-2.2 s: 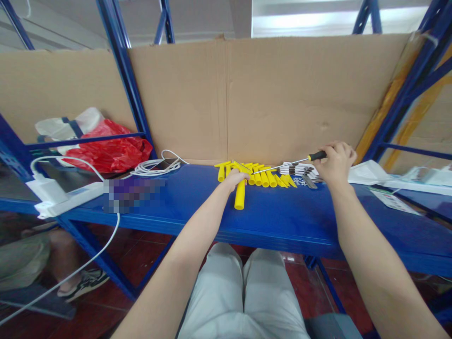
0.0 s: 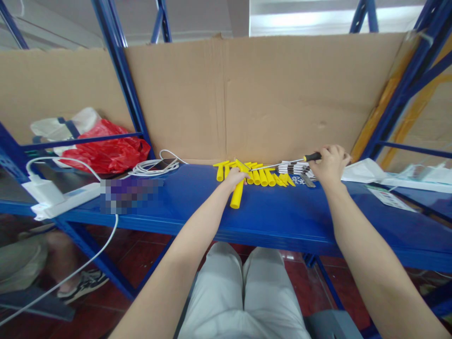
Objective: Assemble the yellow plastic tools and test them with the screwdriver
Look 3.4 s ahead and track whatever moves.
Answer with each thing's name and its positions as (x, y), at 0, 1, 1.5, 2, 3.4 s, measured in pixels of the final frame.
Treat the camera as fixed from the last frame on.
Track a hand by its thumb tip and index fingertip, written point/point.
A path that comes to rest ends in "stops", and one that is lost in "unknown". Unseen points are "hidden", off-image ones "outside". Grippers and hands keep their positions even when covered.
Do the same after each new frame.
black and yellow screwdriver: (299, 160) (295, 160) (294, 162) (292, 161) (290, 163)
right hand: (312, 158)/(312, 155) (308, 159)/(318, 144) (310, 160)/(323, 145) (331, 149)/(330, 152) (326, 152)/(328, 158)

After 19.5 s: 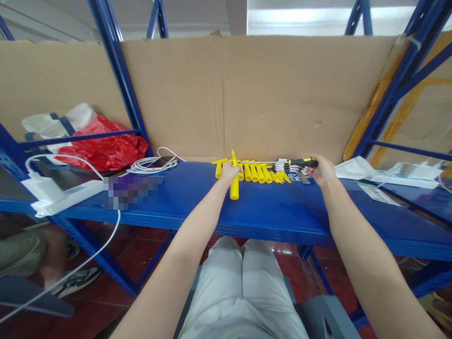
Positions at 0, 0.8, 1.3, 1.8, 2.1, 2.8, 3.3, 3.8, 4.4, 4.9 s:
yellow plastic T-shaped scraper: (234, 180) (235, 180) (235, 178) (229, 172) (229, 172) (242, 189) (244, 189) (241, 189) (274, 180) (286, 184)
black and yellow screwdriver: (282, 162) (284, 162) (284, 173) (277, 182) (275, 185) (278, 189) stops
left hand: (241, 171)/(241, 165) (243, 170)/(242, 165) (239, 167)/(237, 161) (235, 162)/(238, 158) (235, 162)/(237, 159) (257, 183)/(258, 181) (260, 184)/(260, 183) (254, 180)/(256, 179) (284, 173)/(287, 170) (296, 179)/(298, 175)
right hand: (308, 153)/(315, 157) (314, 154)/(317, 156) (311, 156)/(313, 156) (293, 173)/(295, 170) (294, 181)/(297, 177) (267, 171)/(265, 171) (266, 175)/(265, 176) (283, 170)/(280, 171) (300, 177)/(298, 180) (301, 177)/(298, 180)

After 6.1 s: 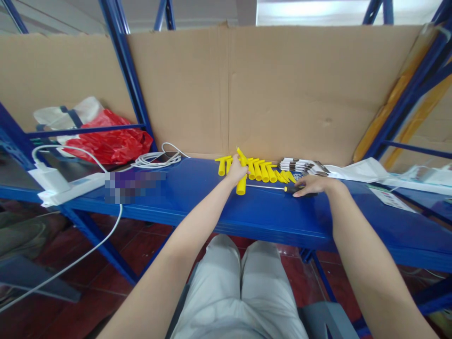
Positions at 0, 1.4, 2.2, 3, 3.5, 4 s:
black and yellow screwdriver: (280, 188) (283, 166) (299, 158) stops
right hand: (294, 195)/(295, 191) (303, 148)/(310, 157) (338, 155)/(340, 156) (330, 155)/(332, 159) (330, 156)/(332, 160) (330, 158)/(331, 160)

